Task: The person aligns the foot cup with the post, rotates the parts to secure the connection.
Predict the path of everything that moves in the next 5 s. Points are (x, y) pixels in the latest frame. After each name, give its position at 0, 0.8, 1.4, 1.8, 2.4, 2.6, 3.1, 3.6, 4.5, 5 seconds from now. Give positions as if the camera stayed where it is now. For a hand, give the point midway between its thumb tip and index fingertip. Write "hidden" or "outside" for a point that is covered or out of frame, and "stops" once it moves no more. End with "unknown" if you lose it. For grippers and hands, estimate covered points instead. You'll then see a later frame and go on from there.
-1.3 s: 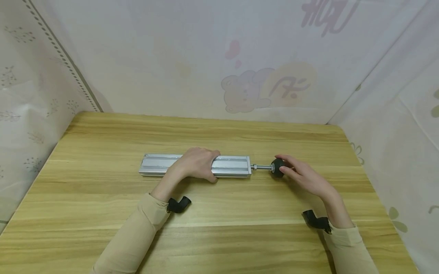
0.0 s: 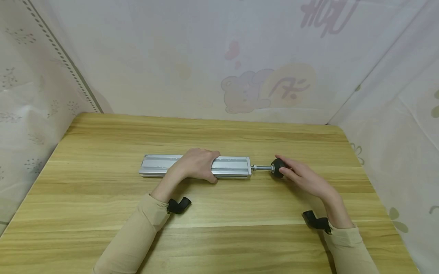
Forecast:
right hand: (273, 162) (273, 171) (273, 163) (273, 164) (273, 171) (273, 170) (273, 163) stops

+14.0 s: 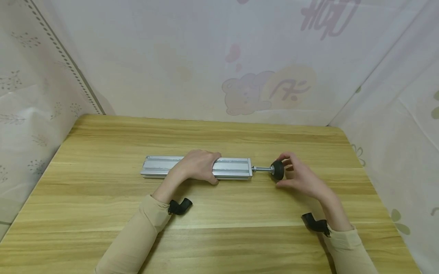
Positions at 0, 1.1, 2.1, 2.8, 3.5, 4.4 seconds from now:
right hand: (273, 173) (273, 168) (273, 164) (273, 172) (273, 163) (274, 172)

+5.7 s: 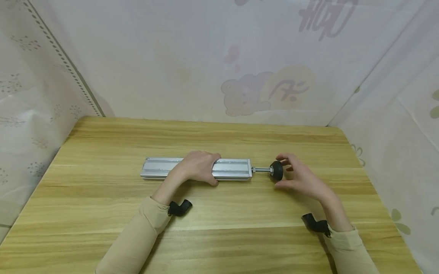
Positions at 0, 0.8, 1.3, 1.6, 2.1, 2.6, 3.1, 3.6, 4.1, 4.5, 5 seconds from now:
right hand: (272, 172) (273, 169) (272, 168) (273, 172) (274, 170) (273, 163) (273, 173) (272, 168) (272, 168) (274, 172) (273, 168)

